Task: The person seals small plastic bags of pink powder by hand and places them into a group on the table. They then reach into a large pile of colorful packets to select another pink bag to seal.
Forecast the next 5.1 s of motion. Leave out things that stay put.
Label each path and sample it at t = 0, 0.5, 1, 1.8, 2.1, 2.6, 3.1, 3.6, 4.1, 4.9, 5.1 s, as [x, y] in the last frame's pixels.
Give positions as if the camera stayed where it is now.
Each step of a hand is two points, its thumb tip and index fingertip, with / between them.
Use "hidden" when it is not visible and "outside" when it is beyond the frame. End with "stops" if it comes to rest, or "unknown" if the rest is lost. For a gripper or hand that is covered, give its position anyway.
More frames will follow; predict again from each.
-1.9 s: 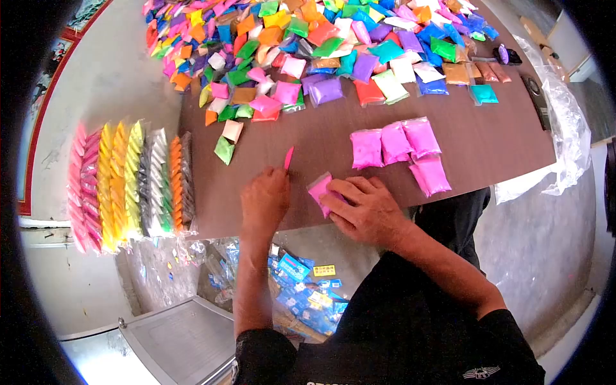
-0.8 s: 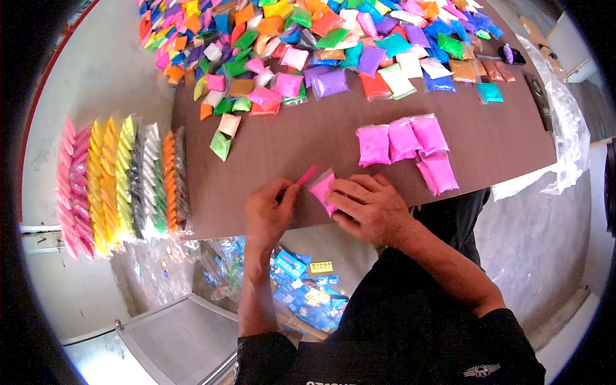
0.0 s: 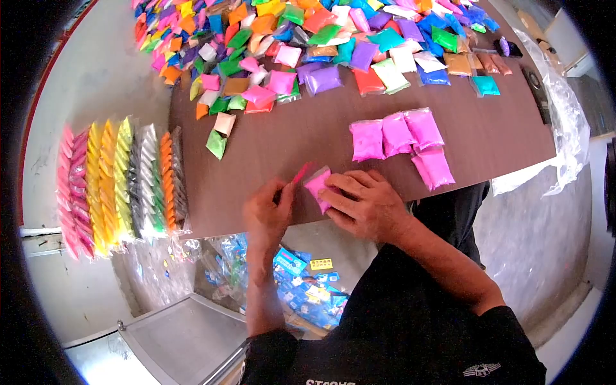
pink plastic knife tool: [297, 178] [303, 192] [310, 198] [307, 199] [284, 202] [299, 200] [311, 199] [310, 197] [298, 201] [275, 183] [273, 191]
left hand: [292, 187]/[289, 189] [297, 199]/[293, 201] [304, 208]/[302, 214] [301, 211]/[300, 215] [284, 212]/[282, 217] [297, 211]/[295, 214] [310, 206]/[308, 211] [307, 204]/[304, 208] [297, 213]/[296, 219] [282, 194]/[275, 187] [330, 201]/[325, 186]
right hand: [334, 212]/[327, 194] [334, 212]/[329, 195] [337, 209]/[330, 193] [333, 204]/[332, 191] [332, 204]/[332, 193] [333, 204]/[334, 191] [332, 205]/[336, 192] [333, 204]/[337, 191] [332, 204]/[336, 191] [344, 200]/[331, 186] [349, 200]/[342, 187]

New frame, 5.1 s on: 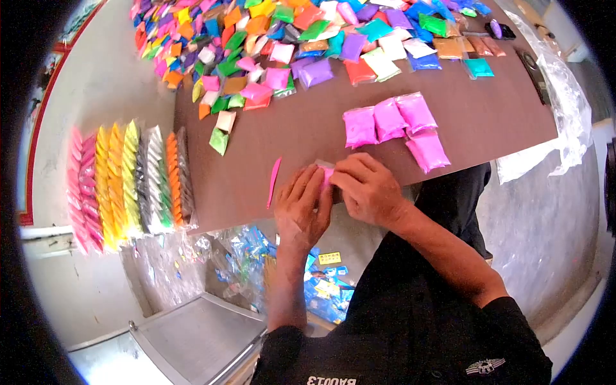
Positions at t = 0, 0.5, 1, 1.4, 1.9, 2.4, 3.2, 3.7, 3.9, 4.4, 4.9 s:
small bag of pink powder: [324, 176] [363, 172] [392, 169] [397, 163] stops
left hand: [326, 188]/[320, 173] [375, 180]/[359, 165] [404, 191]/[389, 159] [405, 179]/[394, 157] [404, 174]/[387, 153] [347, 166]/[331, 151] [271, 76]/[263, 71] [246, 60]/[224, 57] [249, 62]/[230, 60] [285, 71]/[276, 59] [279, 69]/[273, 59]
right hand: [345, 186]/[336, 173] [404, 225]/[401, 224] [422, 224]/[416, 218] [426, 219]/[419, 217] [419, 217]/[414, 218] [465, 191]/[459, 192] [485, 128]/[477, 120] [484, 129]/[476, 120] [483, 130]/[475, 122] [484, 136]/[475, 124] [486, 139]/[480, 127]

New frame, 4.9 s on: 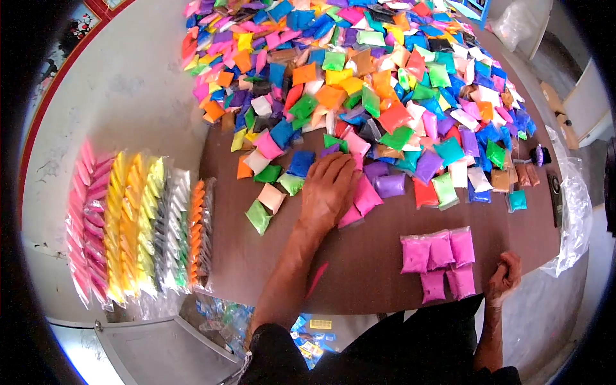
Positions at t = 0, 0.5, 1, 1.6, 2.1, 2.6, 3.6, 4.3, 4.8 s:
left hand: [356, 174]/[354, 162] [303, 155]/[298, 148] [287, 152]/[277, 143] [293, 119]/[288, 108] [279, 129]/[285, 135] [280, 138]/[288, 144] [398, 156]/[407, 128] [328, 80]/[324, 68] [327, 101]/[322, 80]

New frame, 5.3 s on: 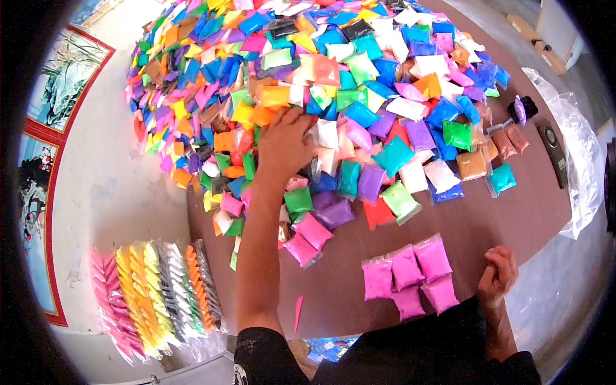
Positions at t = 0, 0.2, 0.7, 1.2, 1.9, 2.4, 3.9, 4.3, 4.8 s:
small bag of pink powder: hidden hidden hidden [248, 130] [248, 130] [250, 124] [409, 349] [417, 350] [419, 348]
left hand: [307, 137]/[310, 119] [277, 127]/[279, 103] [255, 122]/[252, 109] [232, 128]/[231, 117] [245, 144]/[235, 129] [243, 129]/[235, 127] [409, 350]/[408, 346] [418, 347]/[416, 344] [421, 345]/[418, 343]
right hand: [496, 262]/[491, 256] [496, 263]/[492, 256] [498, 259]/[491, 255] [495, 262]/[490, 256] [496, 262]/[490, 255] [495, 261]/[490, 255] [413, 352]/[409, 344] [422, 340]/[419, 337] [426, 339]/[422, 339]

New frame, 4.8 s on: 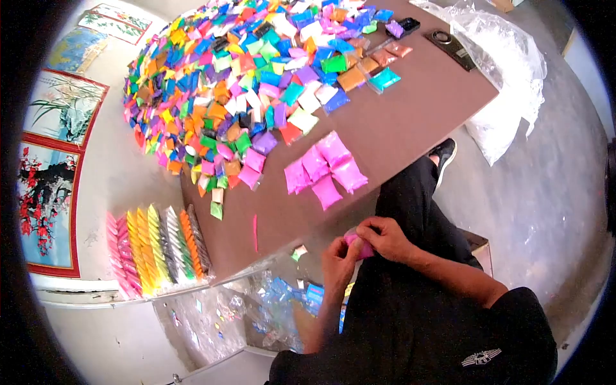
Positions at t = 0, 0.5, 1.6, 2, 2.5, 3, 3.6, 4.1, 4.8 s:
small bag of pink powder: [360, 245] [360, 241] [362, 236] [359, 242] [359, 248] [356, 241] [351, 246] [348, 244] [346, 243]
left hand: [356, 238]/[358, 241] [358, 239]/[362, 242] [365, 243]/[368, 243] [353, 237]/[356, 242] [348, 236]/[351, 240] [345, 235]/[348, 237] [339, 236]/[341, 237] [344, 240]/[346, 243] [349, 241]/[349, 239]
right hand: [359, 231]/[359, 235] [361, 229]/[359, 231] [362, 225]/[358, 230] [361, 228]/[360, 233] [357, 235]/[357, 238] [355, 233]/[352, 236] [352, 248]/[356, 244] [351, 249]/[353, 242] [354, 242]/[354, 241]

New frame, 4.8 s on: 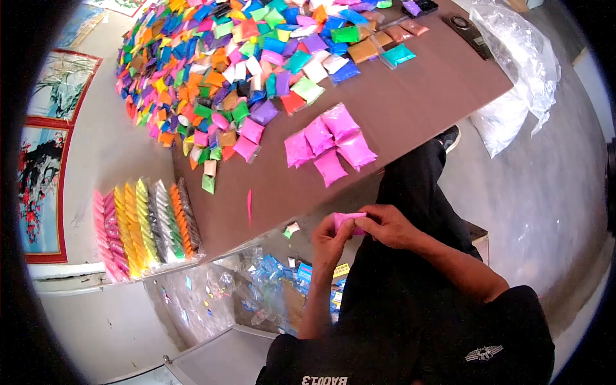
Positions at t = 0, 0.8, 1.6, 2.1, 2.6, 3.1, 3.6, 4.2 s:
small bag of pink powder: [348, 223] [356, 225] [357, 222] [356, 217] [358, 218] [363, 226] [364, 231] [366, 220]
left hand: [352, 221]/[352, 220] [338, 218]/[343, 222] [339, 209]/[348, 220] [353, 217]/[355, 218] stops
right hand: [358, 224]/[356, 222] [360, 224]/[357, 219] [365, 216]/[363, 225] [364, 224]/[361, 220] [364, 215]/[360, 216] [365, 221]/[361, 224] [361, 225]/[360, 224] [370, 216]/[364, 214]

